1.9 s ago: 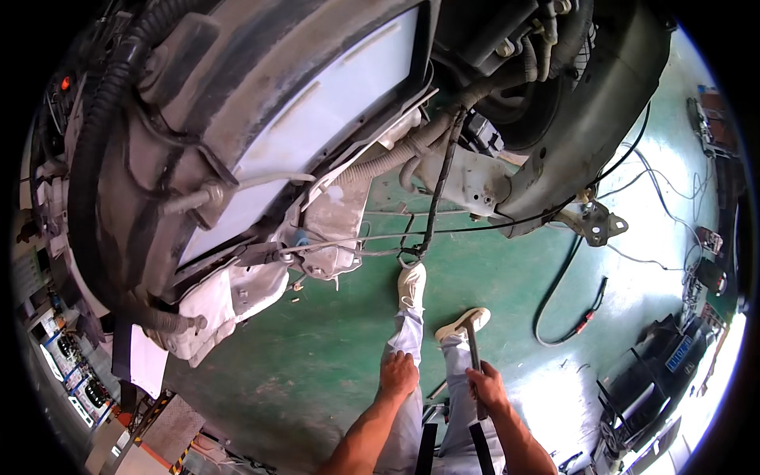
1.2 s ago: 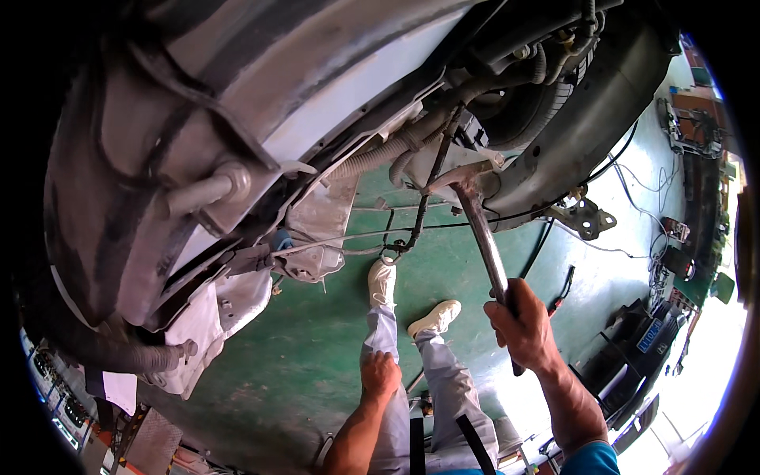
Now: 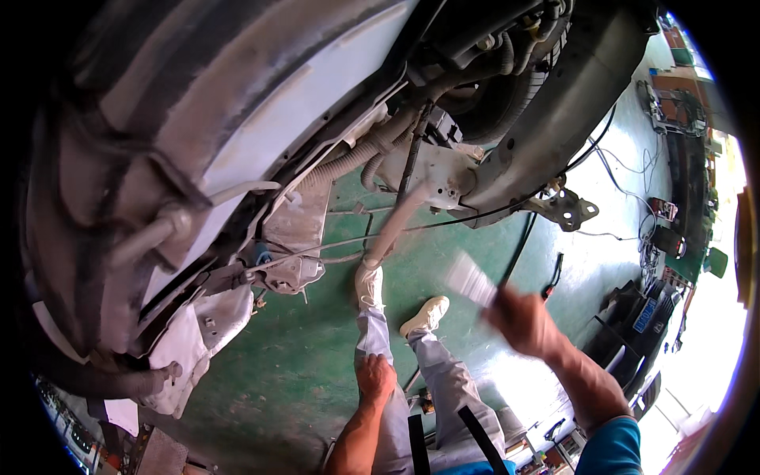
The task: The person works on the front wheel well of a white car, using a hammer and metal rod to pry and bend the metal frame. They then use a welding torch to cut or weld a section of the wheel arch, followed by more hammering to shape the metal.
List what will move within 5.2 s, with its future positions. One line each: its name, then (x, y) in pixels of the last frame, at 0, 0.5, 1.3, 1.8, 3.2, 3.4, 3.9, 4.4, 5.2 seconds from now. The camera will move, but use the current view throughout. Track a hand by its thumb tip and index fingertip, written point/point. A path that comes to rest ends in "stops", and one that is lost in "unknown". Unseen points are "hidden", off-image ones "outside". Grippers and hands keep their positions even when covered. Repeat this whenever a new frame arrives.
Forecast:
metal hammer: (451, 264) (472, 229) (486, 221) (452, 274) (512, 232) (514, 222) (516, 192) (481, 187) (483, 194)
left hand: (385, 365)/(381, 365) (390, 361)/(386, 359) (393, 363)/(388, 362) (386, 360)/(381, 359) (457, 326)/(452, 319) (457, 318)/(450, 312) (456, 323)/(449, 316) stops
right hand: (477, 320)/(491, 312) (491, 287)/(497, 300) (501, 285)/(508, 295) (482, 363)/(493, 354) (527, 259)/(520, 261) (535, 244)/(519, 246) (542, 218)/(529, 232) (509, 220)/(507, 225) (512, 224)/(496, 207)

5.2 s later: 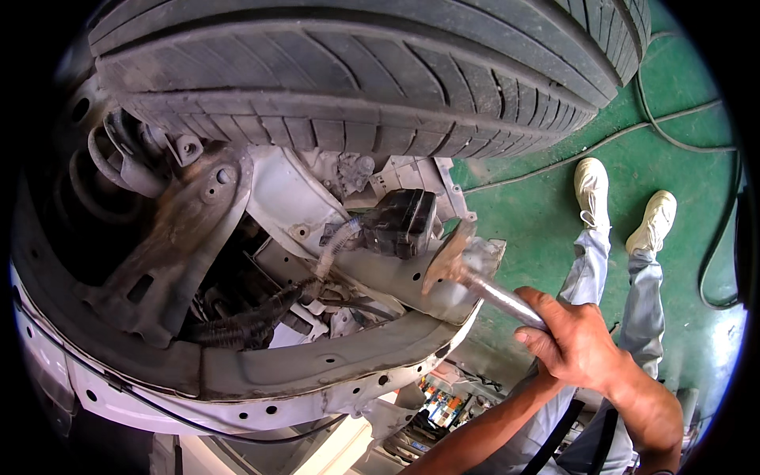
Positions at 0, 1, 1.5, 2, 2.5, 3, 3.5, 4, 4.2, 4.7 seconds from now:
metal hammer: (484, 289) (669, 200) hidden hidden hidden hidden hidden hidden (665, 213) (665, 213)
black plastic fuse box: (399, 223) (399, 223) (404, 218) (409, 213) (414, 225) (405, 241) (417, 241) (371, 272) (358, 274) (359, 256)
left hand: (585, 339)/(582, 326) (582, 337)/(576, 332) (592, 326)/(585, 324) (603, 331)/(597, 332) (485, 340)/(482, 332) (390, 305)/(393, 289) (394, 285)/(379, 263) (368, 298)/(349, 261) (346, 298)/(348, 258) (348, 260)/(338, 249)
right hand: (523, 338)/(524, 296) (638, 203)/(638, 173) (431, 244)/(383, 201) (440, 227)/(394, 176) (439, 230)/(394, 169) (393, 226)/(415, 204) (462, 165)/(451, 171) (394, 204)/(395, 190) (376, 221)/(375, 211) (374, 227)/(392, 199)

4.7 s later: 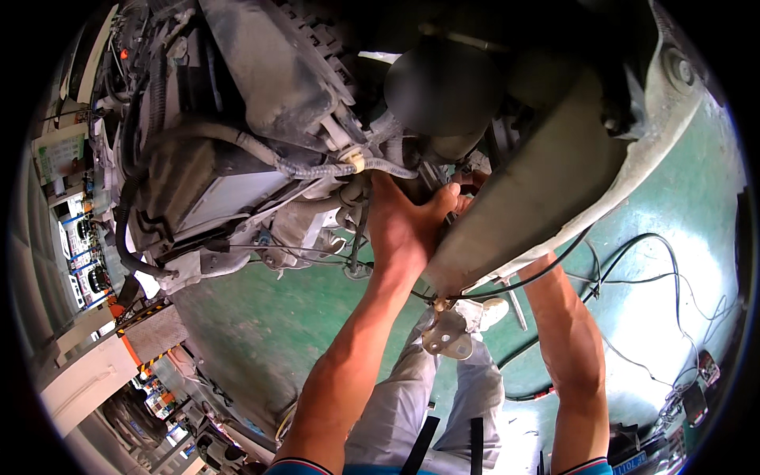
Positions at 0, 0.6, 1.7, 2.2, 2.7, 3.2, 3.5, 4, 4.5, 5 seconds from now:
black plastic fuse box: (437, 190) (414, 193) (393, 215) (304, 204) (290, 210) (328, 215) (317, 212) (253, 230) hidden hidden
left hand: (451, 187)/(403, 168) (438, 195)/(407, 179) (385, 231)/(383, 197) (312, 191)/(329, 182) (329, 242)/(326, 192) (324, 248)/(326, 196) (302, 245)/(306, 178) (251, 263)/(246, 230) (434, 360)/(433, 348) (522, 317)/(519, 305)
right hand: (480, 187)/(464, 179) (442, 191)/(445, 191) (548, 276)/(534, 272) (522, 328)/(513, 325) (512, 356)/(506, 356) (519, 354)/(514, 356) (527, 353)/(522, 352) (514, 347)/(511, 346) (542, 319)/(542, 317) (597, 286)/(605, 279)

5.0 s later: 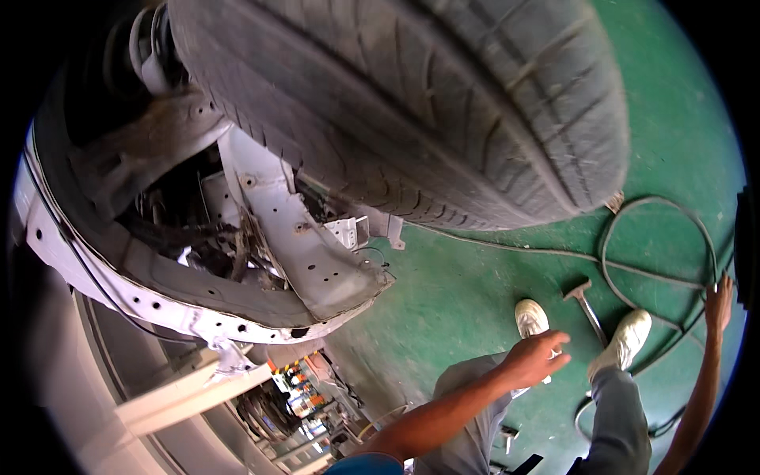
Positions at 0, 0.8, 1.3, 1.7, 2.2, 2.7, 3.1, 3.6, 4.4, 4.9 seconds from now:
welding ground clamp: (716, 289) (636, 228) (397, 315) (339, 310) (334, 309) (323, 315) (323, 311) (327, 305) (323, 296) hidden
left hand: (564, 357)/(566, 337) (543, 368)/(551, 335) (453, 355)/(443, 333) (347, 339)/(351, 331) (355, 341)/(379, 332) (324, 360)/(353, 343) (330, 353)/(355, 332) (332, 350)/(357, 330) (338, 347)/(348, 322) (463, 339)/(466, 324)
right hand: (716, 285)/(726, 271) (647, 260)/(641, 245) (454, 328)/(472, 313) (361, 331)/(398, 323) (360, 329)/(402, 326) (344, 337)/(386, 347) (334, 324)/(379, 333) (338, 313)/(377, 329) (463, 282)/(471, 248) (718, 361)/(719, 363)

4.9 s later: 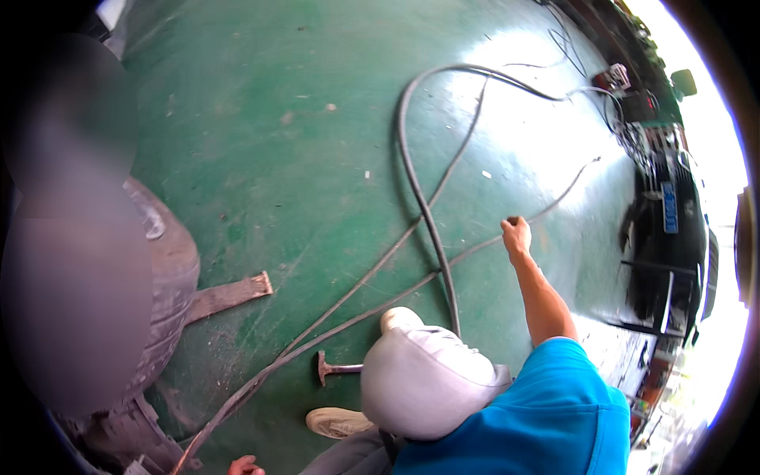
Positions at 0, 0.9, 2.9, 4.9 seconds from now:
red-handled welding torch: hidden (534, 293) hidden (118, 393)
left hand: (255, 471)/(248, 459) (211, 446)/(211, 448) (225, 444)/(218, 436) (72, 393)/(56, 373)
right hand: (503, 222)/(508, 221) (531, 291)/(534, 286) unknown

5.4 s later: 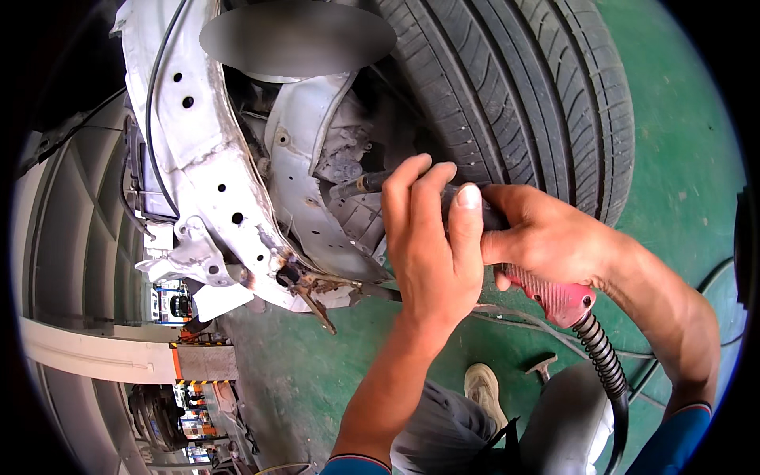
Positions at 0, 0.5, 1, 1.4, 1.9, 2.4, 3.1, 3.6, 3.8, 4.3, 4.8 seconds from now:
red-handled welding torch: (540, 285) (514, 281) (511, 283) stops
left hand: (470, 195)/(447, 170) (463, 192)/(439, 183) (462, 189)/(435, 185) unknown
right hand: (476, 250)/(489, 246) (448, 230)/(438, 232) (441, 228)/(434, 235) (442, 229)/(437, 239) (439, 231)/(430, 246) (441, 232)/(435, 249) (438, 230)/(438, 255) (432, 231)/(426, 251) (439, 231)/(433, 246) (436, 235)/(434, 239) (435, 234)/(437, 255)

